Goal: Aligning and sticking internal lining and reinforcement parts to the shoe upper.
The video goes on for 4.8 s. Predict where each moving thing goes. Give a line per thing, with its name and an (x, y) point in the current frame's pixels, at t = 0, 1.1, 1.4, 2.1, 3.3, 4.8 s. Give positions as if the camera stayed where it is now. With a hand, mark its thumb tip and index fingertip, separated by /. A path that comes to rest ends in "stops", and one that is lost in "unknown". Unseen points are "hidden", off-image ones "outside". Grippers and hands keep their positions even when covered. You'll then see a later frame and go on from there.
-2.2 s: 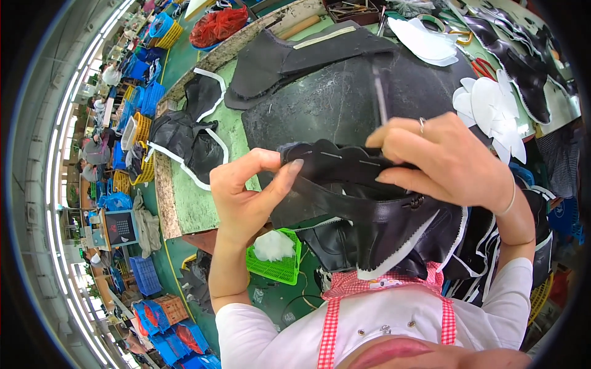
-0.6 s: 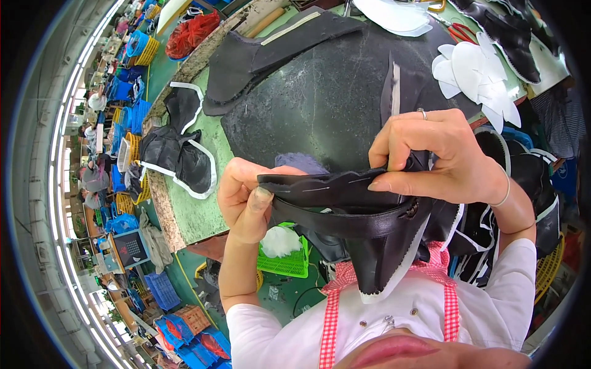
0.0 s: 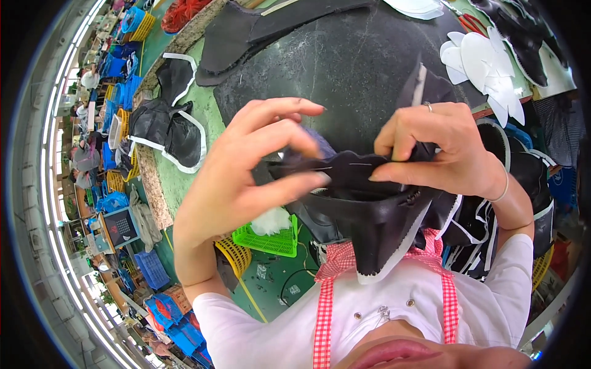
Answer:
black boot upper with white trim: (374, 220) (349, 226) (353, 224) (364, 227) (374, 225) (387, 221)
dark fur-backed lining: (420, 90) (378, 155) (364, 165) (367, 166) (395, 158) (391, 163)
left hand: (320, 180)/(309, 163) (302, 215)/(326, 180) (292, 210)/(316, 177) (341, 212)/(324, 192) (324, 181)/(332, 167) (362, 198)/(351, 188)
right hand: (382, 177)/(411, 158) (399, 188)/(426, 169) (394, 179)/(411, 157) (388, 185)/(413, 171) (433, 174)/(443, 173) (438, 155)/(452, 145)

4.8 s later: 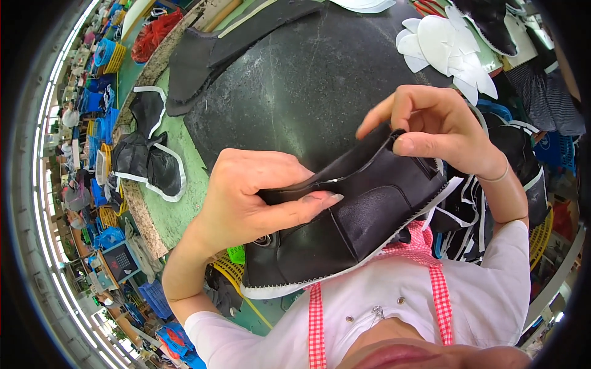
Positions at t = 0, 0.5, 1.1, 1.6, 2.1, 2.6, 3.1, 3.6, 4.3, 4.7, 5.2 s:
black boot upper with white trim: (351, 221) (338, 200) outside (292, 33) (319, 57) (317, 71) (310, 70) (315, 67) (343, 148) (306, 166) (246, 153)
dark fur-backed lining: (346, 164) (340, 130) (297, 124) (273, 121) (300, 120) (291, 139) (291, 130) (296, 127) (282, 124) (272, 134) (264, 110)
left hand: (324, 202)/(311, 195) (338, 166)/(323, 158) outside (194, 157)/(212, 151) (275, 134)/(272, 107) (268, 122)/(258, 104) (261, 104)/(251, 101) (268, 99)/(253, 67) (288, 187)/(317, 153) (255, 189)/(274, 157) (211, 154)/(243, 126)
right hand: (395, 148)/(410, 135) (369, 135)/(394, 100) (272, 42)/outside (321, 84)/(315, 70) (343, 123)/(321, 85) (348, 131)/(332, 99) (352, 126)/(339, 105) (333, 106)/(339, 88) (329, 83)/(335, 68) (343, 152)/(316, 97) (319, 147)/(294, 126)

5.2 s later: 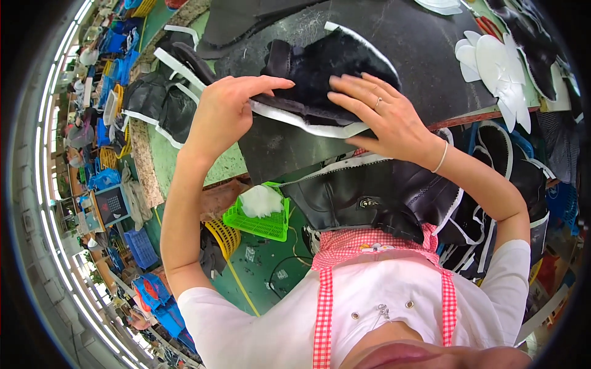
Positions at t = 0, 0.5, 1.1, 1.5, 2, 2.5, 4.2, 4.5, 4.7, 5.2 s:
black boot upper with white trim: (282, 113) (357, 161) (395, 208) (387, 199) (394, 203) (394, 196) (384, 200) stops
black boot upper with white trim: (159, 103) (159, 103) (159, 103) (159, 103) (159, 103) (159, 103) (159, 103) (159, 103) (159, 103) (292, 71)
white toe reinforcement piece: hidden hidden hidden hidden hidden hidden outside outside outside (421, 1)
left hand: (242, 105)/(287, 83) (310, 120)/(302, 125) (369, 180)/(359, 184) (366, 166)/(353, 162) (370, 225)/(401, 204) (382, 204)/(390, 196) (447, 52)/(432, 19) (381, 29)/(374, 8) (191, 61)/(164, 65) (282, 41)/(280, 24)
right hand: (358, 127)/(341, 98) (406, 86)/(412, 92) (434, 157)/(438, 163) (420, 166)/(427, 152) (400, 203)/(403, 191) (400, 215)/(410, 190) outside outside (473, 27)/(470, 26) (458, 23)/(448, 8)

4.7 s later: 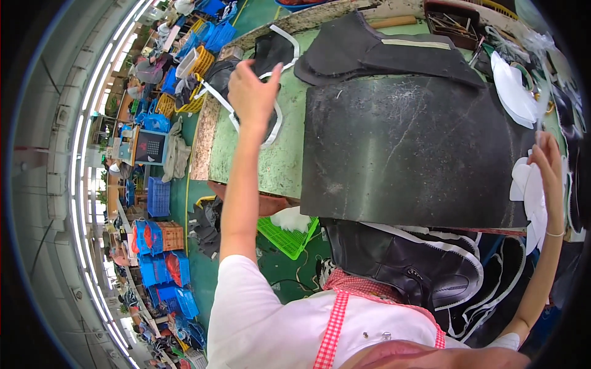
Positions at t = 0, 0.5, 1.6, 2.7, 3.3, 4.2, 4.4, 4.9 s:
black boot upper with white trim: (233, 97) (376, 132) (383, 132) (357, 125) stops
white toe reinforcement piece: (543, 103) (505, 117) (423, 190) (494, 195) stops
white notched heel reinforcement piece: hidden hidden hidden hidden hidden (409, 190) (419, 169) (421, 160)
rubber band: hidden hidden hidden hidden hidden (372, 199) (368, 183) hidden
left hand: (287, 73)/(261, 64) (379, 102)/(381, 81) (383, 182)/(399, 167) (506, 226)/(529, 203) (451, 193)/(466, 198) (380, 175)/(380, 184) (370, 178)/(374, 183) (329, 188)/(343, 198)
right hand: (538, 143)/(537, 141) (527, 144)/(524, 123) (438, 178)/(447, 157) (559, 207)/(560, 193) unknown

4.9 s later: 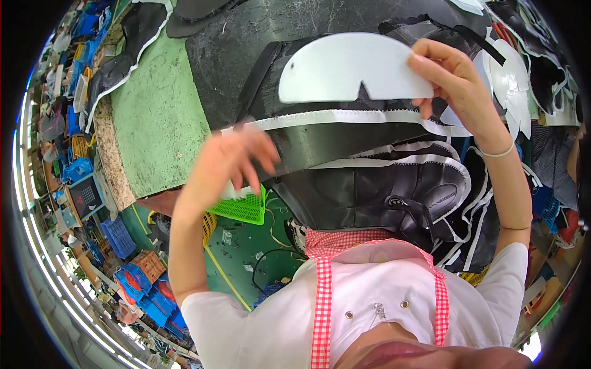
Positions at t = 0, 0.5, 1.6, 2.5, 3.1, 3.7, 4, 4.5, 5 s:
black boot upper with white trim: (360, 101) (360, 101) (360, 101) (360, 101) (349, 72) outside outside (343, 26) (326, 108)
white toe reinforcement piece: (471, 88) (471, 88) (471, 88) (471, 88) (471, 88) (484, 120) hidden hidden hidden
white notched heel reinforcement piece: (356, 67) (331, 87) (317, 81) (345, 99) (345, 99) hidden hidden hidden hidden
left hand: (249, 148)/(274, 151) (283, 86)/(275, 104) (297, 147)/(319, 130) (306, 119)/(324, 102) (309, 123)/(326, 103) outside outside outside outside
right hand: (412, 58)/(406, 75) (368, 74)/(386, 97) (352, 102)/(344, 88) (352, 48)/(344, 42) (337, 35)/(335, 47) (381, 0)/outside outside (407, 241)/(388, 211) (414, 5)/outside

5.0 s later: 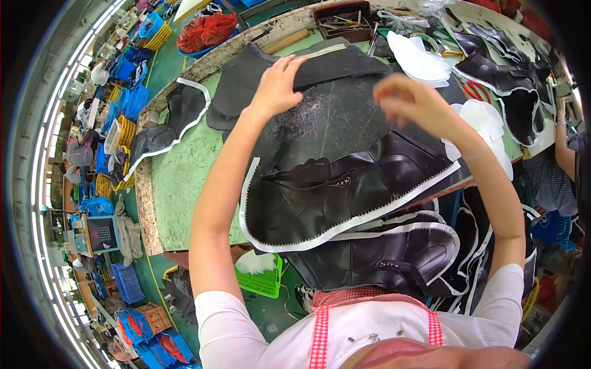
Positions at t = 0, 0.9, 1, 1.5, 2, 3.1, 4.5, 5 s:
black boot upper with white trim: (337, 189) (337, 189) (337, 189) (337, 189) (337, 189) (337, 223) (370, 236) (371, 232)
dark fur-backed lining: (291, 70) (294, 63) (290, 59) (224, 100) (256, 120) (240, 143) (359, 111) (364, 106)
left hand: (303, 87)/(309, 60) (295, 76)/(289, 60) (280, 63)/(275, 58) (213, 122)/(218, 102) (253, 134)/(251, 116) (289, 186)/(291, 180) (286, 196)/(301, 163) (288, 197)/(301, 171)
right hand: (389, 104)/(387, 96) (316, 78)/(314, 58) (316, 77)/(319, 70) (346, 88)/(346, 82) (362, 94)/(363, 89) (298, 188)/(293, 175) (326, 182)/(335, 161) (322, 186)/(333, 166)

